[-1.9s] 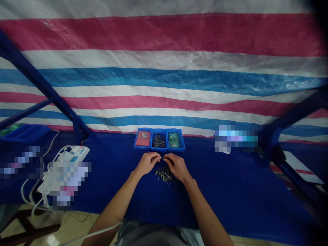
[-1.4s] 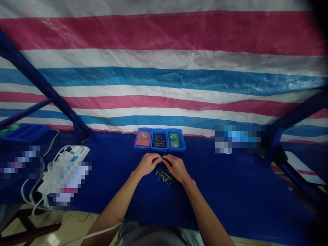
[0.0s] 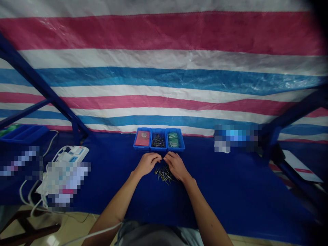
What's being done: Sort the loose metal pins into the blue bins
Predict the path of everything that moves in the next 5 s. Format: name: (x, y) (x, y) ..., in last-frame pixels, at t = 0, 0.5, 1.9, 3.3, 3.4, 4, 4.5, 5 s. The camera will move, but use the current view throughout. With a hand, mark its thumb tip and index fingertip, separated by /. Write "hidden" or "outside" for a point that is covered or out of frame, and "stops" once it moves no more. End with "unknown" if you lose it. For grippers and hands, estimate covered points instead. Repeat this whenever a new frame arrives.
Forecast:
thin metal pin: hidden hidden hidden (166, 167) (166, 167) (164, 159) stops
left hand: (160, 157)/(162, 161) (160, 157)/(162, 162) (152, 148)/(151, 146) (161, 158)/(161, 159) (161, 158)/(161, 159) (162, 160)/(163, 159) (162, 160)/(163, 160) (160, 157)/(161, 157)
right hand: (165, 158)/(165, 162) (166, 157)/(167, 164) (166, 157)/(168, 164) (167, 166)/(167, 168) (167, 165)/(167, 167) (166, 157)/(165, 158) (163, 159)/(163, 160) (166, 158)/(162, 157)

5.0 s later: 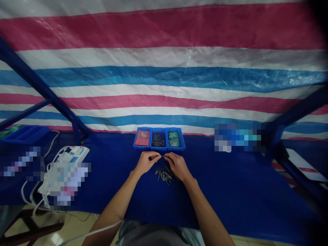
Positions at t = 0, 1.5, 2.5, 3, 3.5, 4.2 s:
right hand: (166, 157)/(162, 156) (164, 158)/(160, 159) (164, 157)/(166, 164) (165, 158)/(162, 159) stops

